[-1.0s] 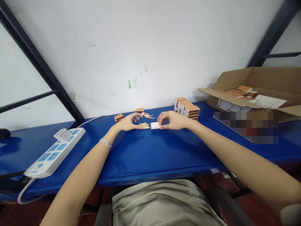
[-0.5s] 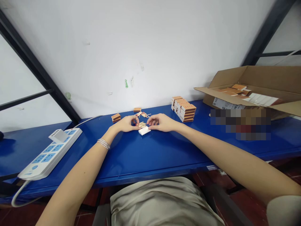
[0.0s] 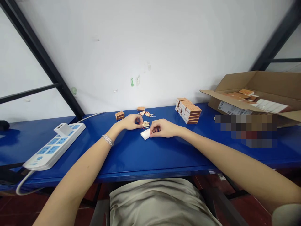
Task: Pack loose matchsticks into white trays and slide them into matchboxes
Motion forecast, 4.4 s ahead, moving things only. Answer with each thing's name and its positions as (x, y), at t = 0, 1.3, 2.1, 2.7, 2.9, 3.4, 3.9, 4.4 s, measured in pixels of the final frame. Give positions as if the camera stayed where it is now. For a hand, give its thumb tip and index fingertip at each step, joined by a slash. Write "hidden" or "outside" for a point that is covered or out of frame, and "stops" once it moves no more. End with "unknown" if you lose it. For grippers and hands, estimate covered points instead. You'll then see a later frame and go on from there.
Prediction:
bunch of red-tipped matchsticks: (146, 124) (145, 125) (145, 123) (145, 124) (145, 124) (147, 130) (147, 134) (148, 135)
left hand: (144, 127)/(143, 124) (145, 127)/(143, 124) (145, 125)/(144, 124) (143, 128)/(143, 124) (143, 128)/(143, 125) (145, 134)/(144, 131) (144, 136)/(145, 134) (150, 136)/(148, 133)
right hand: (151, 137)/(151, 135) (144, 128)/(144, 124) (145, 124)/(144, 123) (144, 126)/(145, 125) (145, 128)/(144, 125) (151, 135)/(147, 131) (154, 142)/(149, 133) (153, 141)/(151, 133)

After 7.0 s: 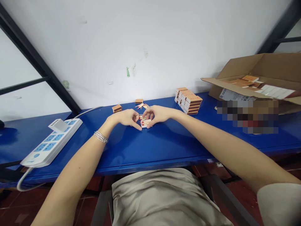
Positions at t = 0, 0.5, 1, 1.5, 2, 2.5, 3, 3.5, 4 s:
bunch of red-tipped matchsticks: hidden hidden (142, 117) (143, 117) (143, 118) (143, 118) (143, 117) (143, 116) (145, 123)
left hand: (141, 131)/(134, 123) (146, 131)/(138, 126) (137, 129)/(134, 117) (144, 121)/(142, 112) (144, 121)/(142, 119) (144, 120)/(142, 120) (144, 118)/(141, 120) (145, 118)/(139, 121) (147, 127)/(144, 128)
right hand: (148, 126)/(144, 119) (150, 125)/(149, 125) (151, 126)/(149, 118) (152, 123)/(151, 118) (148, 120)/(147, 118) (143, 119)/(143, 118) (144, 117)/(145, 118) (144, 118)/(146, 119) (147, 126)/(150, 126)

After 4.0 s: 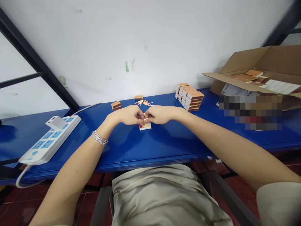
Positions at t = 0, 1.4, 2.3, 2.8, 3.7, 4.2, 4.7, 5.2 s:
left hand: (146, 124)/(143, 124) (141, 128)/(141, 122) (140, 127)/(139, 124) (138, 127)/(139, 124) unknown
right hand: (147, 122)/(150, 122) (148, 122)/(147, 121) (151, 126)/(150, 126) (150, 125)/(150, 125) (145, 117)/(142, 114) (145, 117)/(144, 115) (146, 116)/(144, 116) (145, 116)/(146, 117)

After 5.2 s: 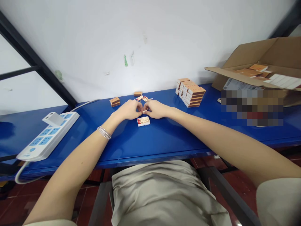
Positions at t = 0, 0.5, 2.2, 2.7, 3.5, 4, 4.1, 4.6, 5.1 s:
bunch of red-tipped matchsticks: (143, 112) (142, 111) (143, 112) (142, 111) (141, 113) (144, 117) stops
left hand: (141, 113)/(142, 113) (141, 112)/(142, 114) (141, 114)/(140, 113) (143, 113)/(141, 113) (139, 116)/(137, 115) (141, 121)/(138, 120) (143, 121)/(139, 119) (147, 121)/(141, 118) (140, 125)/(138, 120)

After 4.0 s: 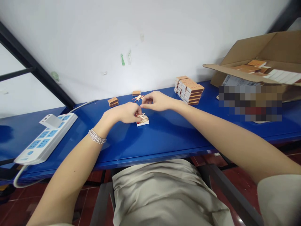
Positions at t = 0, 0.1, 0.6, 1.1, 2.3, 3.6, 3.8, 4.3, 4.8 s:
white matchbox tray: (142, 121) (142, 121) (142, 121) (143, 121) (142, 120) (143, 119) (142, 118) (140, 113) (143, 112)
left hand: (140, 121)/(137, 120) (142, 120)/(137, 119) (146, 121)/(139, 118) (139, 125)/(136, 120) (138, 126)/(139, 115) (139, 125)/(138, 119) (138, 123)/(138, 118) (135, 115)/(138, 106) (142, 119)/(139, 105)
right hand: (141, 107)/(144, 108) (142, 109)/(144, 110) (145, 120)/(145, 116) (148, 121)/(148, 120) (148, 117)/(144, 116) (146, 118)/(146, 116) (146, 119)/(147, 117) (147, 110)/(147, 108) (143, 117)/(142, 108)

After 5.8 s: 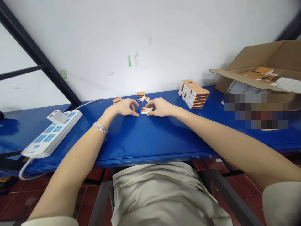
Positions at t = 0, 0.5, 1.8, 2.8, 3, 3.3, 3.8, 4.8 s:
white matchbox tray: (147, 110) (146, 109) (143, 109) (141, 111) (141, 111) (140, 111) (142, 111) (147, 105)
orange matchbox sleeve: (117, 100) (117, 100) (117, 100) (118, 99) (118, 100) (119, 99) (125, 96) (140, 90)
left hand: (139, 117)/(138, 108) (142, 118)/(139, 112) (140, 119)/(133, 114) (124, 104)/(120, 99) (123, 106)/(120, 98) (122, 104)/(121, 97) (127, 101)/(126, 93) (137, 96)/(142, 90)
right hand: (148, 115)/(145, 110) (147, 112)/(143, 105) (145, 113)/(141, 107) (143, 112)/(142, 111) (143, 113)/(141, 112) (143, 113)/(142, 112) (144, 114)/(140, 109) (150, 109)/(145, 101)

